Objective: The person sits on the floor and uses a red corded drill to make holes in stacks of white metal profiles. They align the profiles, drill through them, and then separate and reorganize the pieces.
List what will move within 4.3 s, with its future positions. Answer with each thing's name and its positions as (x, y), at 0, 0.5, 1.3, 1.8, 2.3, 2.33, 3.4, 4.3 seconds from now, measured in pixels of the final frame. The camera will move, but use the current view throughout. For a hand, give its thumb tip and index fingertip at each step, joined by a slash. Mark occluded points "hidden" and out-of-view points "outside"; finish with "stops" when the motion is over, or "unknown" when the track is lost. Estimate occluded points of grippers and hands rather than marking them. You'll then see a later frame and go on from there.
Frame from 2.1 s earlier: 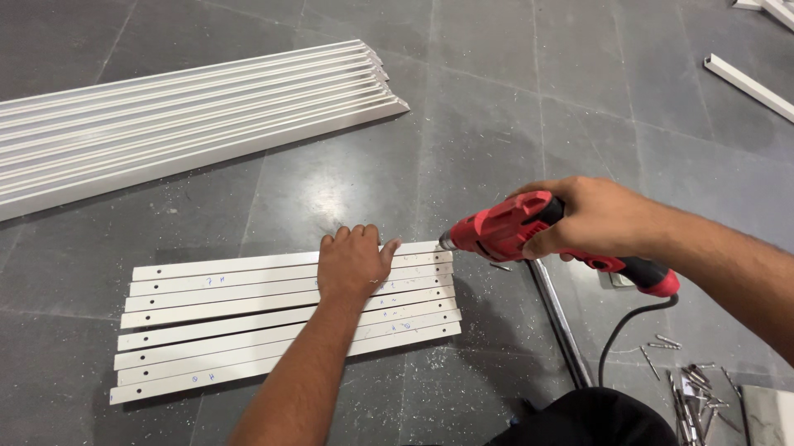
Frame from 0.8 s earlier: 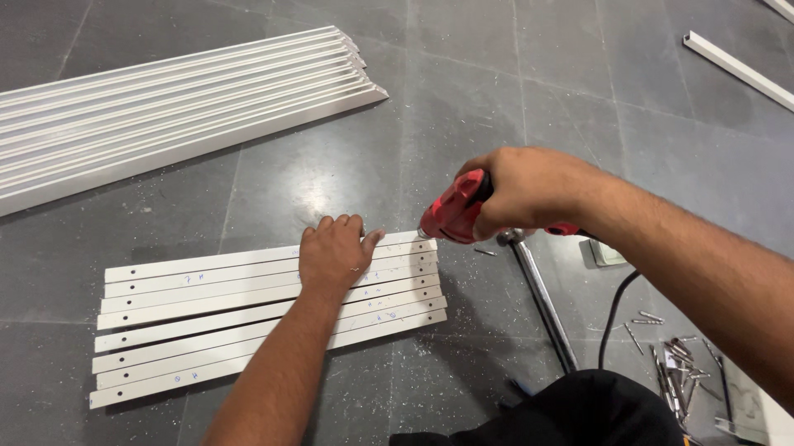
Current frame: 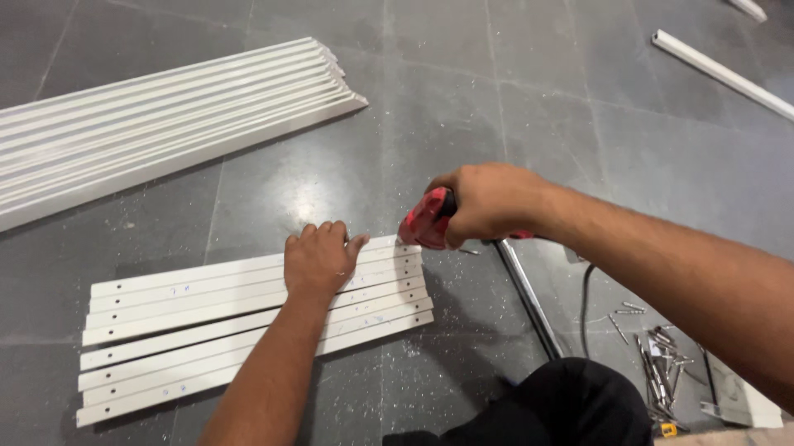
red corded drill: (431, 219) (522, 208) (594, 307) (593, 329) (594, 340) (594, 340) (594, 340) hidden
stack of short drilled white profiles: (254, 327) (261, 328) (299, 352) (324, 363) (319, 373) (317, 371) (193, 310) (104, 243)
pair of long white profiles: (186, 154) (186, 154) (186, 154) (186, 154) (186, 154) (186, 154) (186, 154) (48, 201)
drilled mitred white profile: (254, 368) (254, 368) (254, 368) (279, 385) (303, 389) (304, 388) (192, 359) (87, 288)
left hand: (367, 240)/(342, 247) (361, 239)/(338, 246) (346, 330)/(337, 311) (360, 360)/(334, 305) (291, 391)/(279, 321) (278, 388)/(268, 324) (210, 342)/(192, 233) (72, 202)/(42, 166)
right hand: (460, 249)/(436, 206) (550, 255)/(523, 179) (600, 353)/(612, 317) (591, 376)/(611, 339) (509, 343)/(510, 296) (486, 339)/(489, 295) (286, 339)/(252, 277) (226, 161)/(224, 139)

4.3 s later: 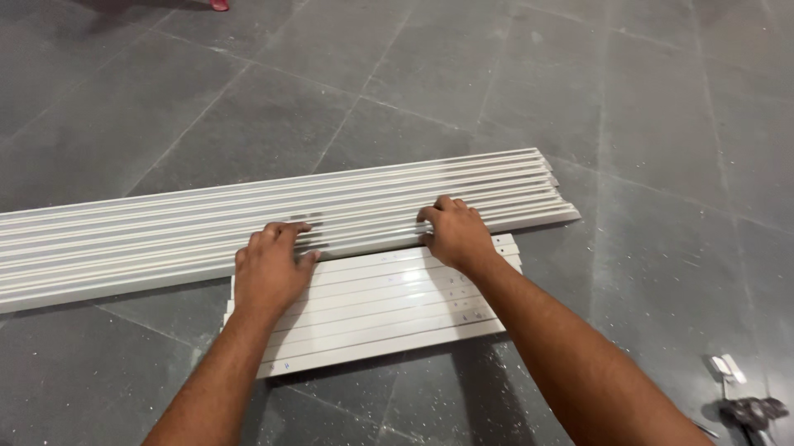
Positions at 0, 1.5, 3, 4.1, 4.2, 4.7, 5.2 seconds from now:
pair of long white profiles: (292, 251) (327, 226) (339, 255) stops
pair of long white profiles: (283, 233) (283, 233) (318, 220) (336, 234) stops
pair of long white profiles: (275, 212) (275, 212) (275, 212) (310, 200) (317, 197) (333, 206) (323, 219)
pair of long white profiles: (270, 191) (270, 191) (270, 191) (270, 191) (270, 191) (270, 191) (301, 176)
left hand: (316, 259)/(303, 228) (293, 247)/(309, 207) (309, 206)/(296, 207) (312, 208)/(291, 184) (309, 199)/(290, 185) (335, 205)/(316, 200) (310, 188)/(279, 157)
right hand: (422, 238)/(423, 219) (446, 206)/(419, 184) (441, 198)/(420, 179) (419, 194)/(417, 173) (418, 191)/(409, 162) (433, 202)/(422, 175) (400, 210)/(424, 177)

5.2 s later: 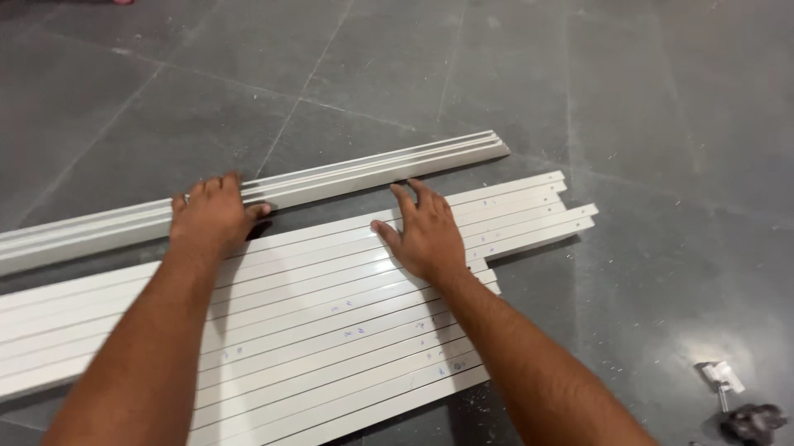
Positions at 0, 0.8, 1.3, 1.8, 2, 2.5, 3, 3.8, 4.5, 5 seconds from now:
stack of short drilled white profiles: (341, 362) (341, 362) (341, 362) (341, 362) (341, 362) (341, 362) (319, 304) (276, 217) (279, 207) (254, 214)
pair of long white profiles: (285, 245) (316, 232) (316, 232) (316, 232) (316, 232) (316, 232) (316, 232) (316, 232) (316, 232) hidden
pair of long white profiles: (261, 193) (345, 196) (331, 190) (338, 188) (336, 196) (295, 222) (283, 196) (204, 124) (204, 124) hidden
drilled mitred white profile: hidden hidden hidden hidden hidden hidden hidden (269, 258) (300, 265) (270, 258)
left hand: (271, 206)/(234, 173) (289, 212)/(261, 206) (287, 211)/(254, 195) (289, 228)/(264, 198) (293, 228)/(270, 199) (298, 226)/(276, 209) (285, 201)/(261, 179) (302, 273)/(291, 223) (295, 297)/(281, 269) (266, 267)/(250, 258)
right hand: (373, 226)/(397, 188) (382, 219)/(391, 190) (384, 219)/(405, 186) (381, 219)/(411, 191) (380, 221)/(407, 193) (371, 243)/(382, 220) (335, 332)/(338, 302) (313, 246)/(321, 217) (339, 270)/(350, 246) (343, 291)/(348, 279)

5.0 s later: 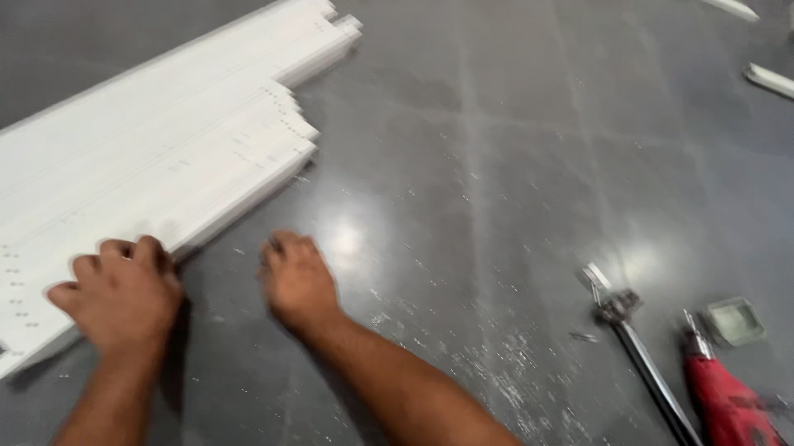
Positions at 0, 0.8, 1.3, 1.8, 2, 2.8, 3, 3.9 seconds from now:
stack of short drilled white profiles: (155, 204) (150, 171) stops
drilled mitred white profile: (161, 254) (159, 227) stops
bundle of five white profiles: hidden hidden hidden outside outside (646, 68) (595, 80) (359, 292)
left hand: (168, 263)/(148, 256) (337, 403)/(331, 341) (306, 362)/(276, 322) (262, 341)/(230, 311) (253, 339)/(216, 311) (538, 123)/(489, 80) (534, 94)/(476, 76) (347, 354)/(322, 275)
right hand: (258, 277)/(263, 264) outside outside outside (292, 443)/(272, 380) (566, 205)/(565, 192) (562, 174)/(570, 165) (562, 247)/(561, 232)

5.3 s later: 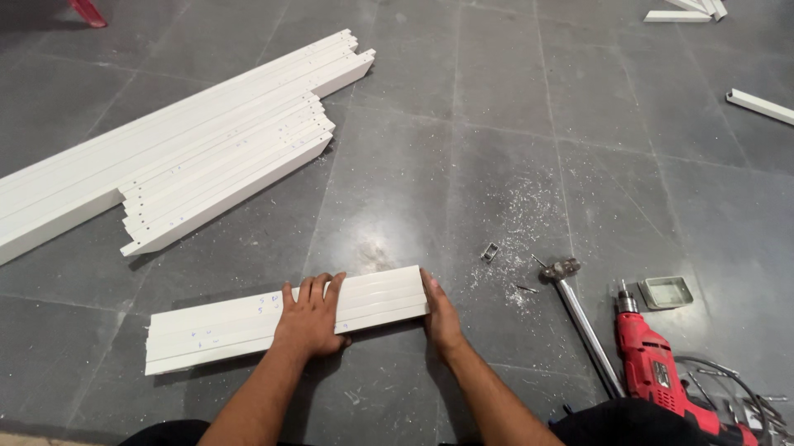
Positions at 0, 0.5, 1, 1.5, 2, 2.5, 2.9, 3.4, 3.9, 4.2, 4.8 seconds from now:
bundle of five white profiles: (285, 322) (265, 333) (263, 341) (299, 348) (299, 348) (299, 348) (299, 348) (300, 352) (310, 342) stops
bundle of three white profiles: hidden outside outside outside (601, 131) (384, 224) (329, 265) (269, 298) (282, 268) stops
medium mitred white profile: hidden hidden hidden hidden hidden hidden hidden (542, 114) (542, 114) (542, 114) (500, 135)
left hand: (348, 346)/(338, 274) (350, 352)/(335, 282) (351, 370)/(332, 292) (442, 279)/(408, 238) (544, 196)/(513, 171) (311, 266)/(314, 230) (328, 293)/(303, 264) (342, 310)/(315, 271) (385, 244)/(367, 211) (455, 164)/(447, 131) (424, 174)/(417, 173)
right hand: (433, 280)/(420, 270) (462, 272)/(456, 264) (552, 266)/(550, 259) (553, 262)/(559, 256) (562, 257)/(565, 254) (500, 256)/(502, 247) (455, 265)/(457, 253) (420, 267)/(415, 256) (482, 262)/(492, 246) (494, 237)/(516, 220) (484, 232)/(514, 214)

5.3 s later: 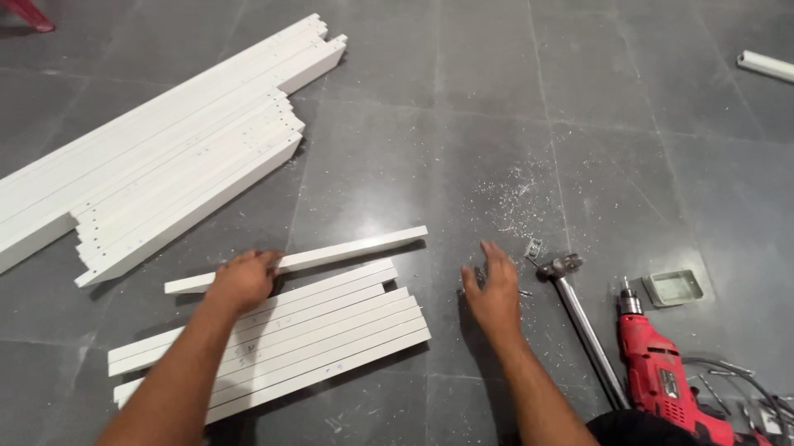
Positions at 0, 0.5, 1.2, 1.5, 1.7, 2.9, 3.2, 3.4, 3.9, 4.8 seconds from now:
medium mitred white profile: (298, 260) (254, 309) (240, 282) stops
short mitred white profile: hidden (604, 88) (400, 159) (400, 158) (369, 174) (271, 264) stops
short mitred white profile: hidden (669, 102) (495, 177) (465, 185) (421, 199) (286, 253) (288, 251) (280, 257) (278, 259) (279, 264)
short mitred white profile: hidden (506, 118) (506, 118) (506, 118) (506, 118) (506, 118) (508, 118) (507, 122) (481, 122) (434, 186)
short mitred white profile: hidden hidden hidden hidden hidden hidden (571, 50) (571, 50) (328, 194) (279, 253)
left hand: (271, 271)/(272, 256) (265, 307)/(248, 281) (375, 202)/(351, 172) (354, 196)/(352, 174) (318, 209)/(323, 191) (232, 264)/(254, 259) (281, 244)/(288, 232) (298, 236)/(296, 220) (325, 225)/(297, 205) (236, 261)/(247, 251)
right hand: (466, 269)/(487, 244) (465, 312)/(480, 291) (504, 203)/(486, 180) (454, 207)/(458, 189) (399, 225)/(405, 202) (366, 214)/(366, 206) (482, 172)/(478, 139) (487, 169)/(478, 132) (492, 169)/(471, 147) (467, 188)/(465, 173)

